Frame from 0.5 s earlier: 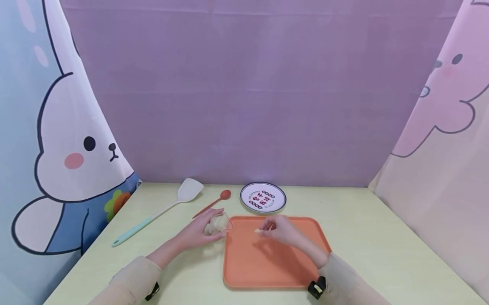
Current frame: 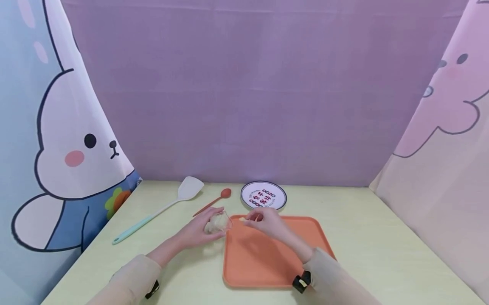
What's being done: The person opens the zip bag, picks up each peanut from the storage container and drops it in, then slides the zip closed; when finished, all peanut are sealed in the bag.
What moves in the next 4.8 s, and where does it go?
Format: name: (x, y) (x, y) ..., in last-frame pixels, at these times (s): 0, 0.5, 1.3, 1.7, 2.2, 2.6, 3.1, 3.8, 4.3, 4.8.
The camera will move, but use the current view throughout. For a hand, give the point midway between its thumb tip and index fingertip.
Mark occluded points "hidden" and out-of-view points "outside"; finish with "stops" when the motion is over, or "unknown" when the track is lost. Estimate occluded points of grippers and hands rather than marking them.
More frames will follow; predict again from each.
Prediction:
clear zip bag with peanuts: (218, 224) (216, 224) (217, 224) (216, 224) (213, 227) (215, 223) (243, 216) (258, 216) (255, 223) (257, 224)
peanut in shell: (242, 219) (226, 219) hidden hidden hidden hidden hidden hidden hidden hidden
left hand: (223, 221) (223, 221) (224, 220) (222, 218) (214, 206) (208, 202) (227, 201) (246, 202) (250, 205) (250, 206)
right hand: (243, 223) (226, 220) (226, 219) (227, 225) (223, 229) (224, 212) (254, 193) (270, 198) (253, 205) (256, 207)

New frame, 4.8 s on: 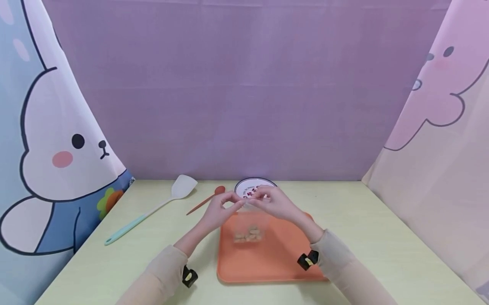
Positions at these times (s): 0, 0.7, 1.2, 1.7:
clear zip bag with peanuts: (249, 221) (247, 219) (241, 216) (208, 220)
left hand: (242, 203) (235, 201) (225, 199) (195, 201)
right hand: (248, 203) (262, 205) (257, 200) (223, 204)

